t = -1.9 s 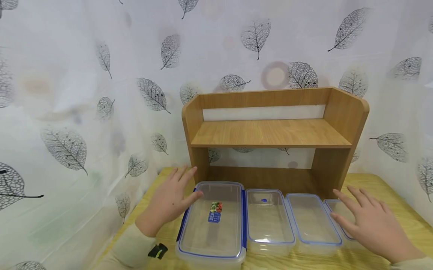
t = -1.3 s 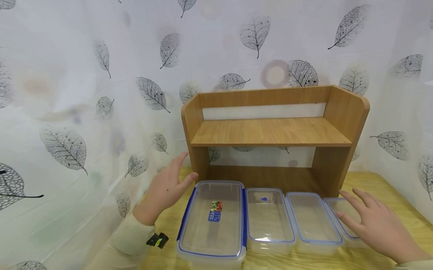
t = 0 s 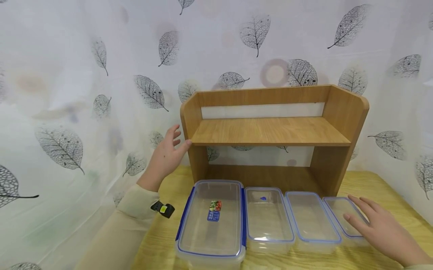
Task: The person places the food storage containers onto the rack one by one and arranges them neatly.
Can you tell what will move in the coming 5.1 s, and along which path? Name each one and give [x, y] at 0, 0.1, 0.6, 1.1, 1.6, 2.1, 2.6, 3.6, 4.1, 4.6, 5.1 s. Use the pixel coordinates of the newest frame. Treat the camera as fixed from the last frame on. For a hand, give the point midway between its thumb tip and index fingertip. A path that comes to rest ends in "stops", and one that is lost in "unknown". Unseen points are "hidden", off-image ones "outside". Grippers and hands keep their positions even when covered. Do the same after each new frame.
small clear container with blue-rimmed lid: [346, 219] [346, 219] [346, 219] [346, 219] [346, 219] [346, 219] [346, 219] [348, 219] [350, 219] [352, 211] [347, 203]
right hand: [348, 205] [349, 205] [352, 204] [355, 207] [354, 210] [355, 211] [358, 219] [359, 218] [362, 217] [367, 207] [361, 202]

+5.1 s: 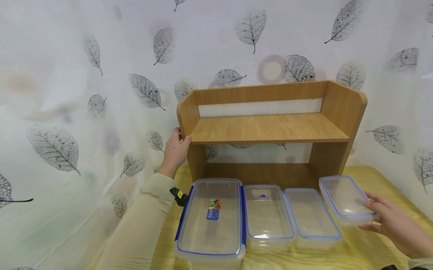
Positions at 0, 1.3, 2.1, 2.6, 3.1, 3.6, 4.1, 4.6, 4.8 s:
small clear container with blue-rimmed lid: [346, 200] [328, 166] [322, 151] [316, 143] [312, 134] [311, 130] stops
right hand: [360, 198] [349, 168] [342, 151] [336, 141] [334, 130] [330, 125] [336, 125] [325, 137] [314, 146]

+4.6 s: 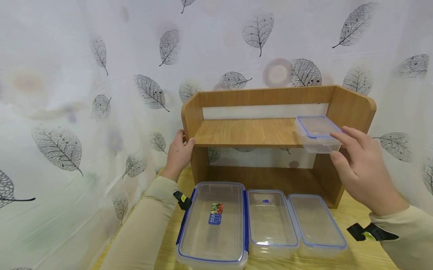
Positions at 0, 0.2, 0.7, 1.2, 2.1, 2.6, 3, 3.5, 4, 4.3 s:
small clear container with blue-rimmed lid: [319, 133] [319, 133] [319, 133] [316, 129] [313, 126] stops
right hand: [333, 143] [322, 152] [318, 153] [315, 149] [313, 146] [311, 144] [311, 144] [321, 161] [333, 193] [334, 209]

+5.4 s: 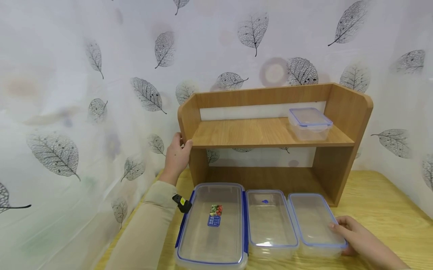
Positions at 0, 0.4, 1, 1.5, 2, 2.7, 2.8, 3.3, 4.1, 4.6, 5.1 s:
medium clear container with blue-rimmed lid: [317, 223] [316, 223] [317, 222] [318, 219] [317, 216] [314, 208] [312, 206] [305, 199] [290, 178] [274, 163] [264, 151]
right hand: [332, 225] [332, 224] [332, 220] [338, 218] [338, 216] [338, 210] [337, 209] [329, 201] [316, 181] [298, 164] [285, 153]

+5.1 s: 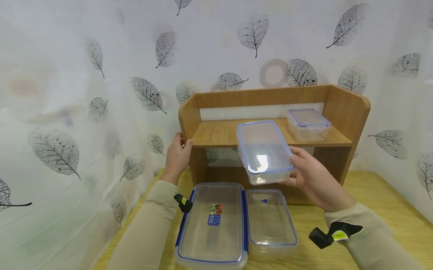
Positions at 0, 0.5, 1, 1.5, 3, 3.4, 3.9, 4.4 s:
medium clear container with blue-rimmed lid: [265, 151] [256, 143] [250, 134] [246, 131] [246, 131] [245, 130] [246, 128] [246, 126]
right hand: [285, 152] [275, 143] [268, 134] [264, 135] [246, 155] [246, 154] [245, 151] [245, 148]

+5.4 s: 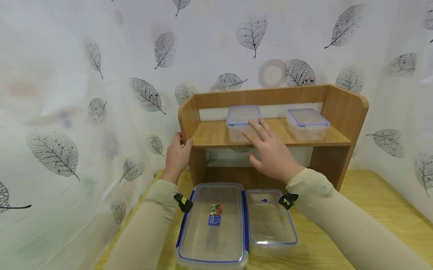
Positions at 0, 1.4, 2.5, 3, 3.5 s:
right hand: [245, 142] [287, 189] [288, 223] stops

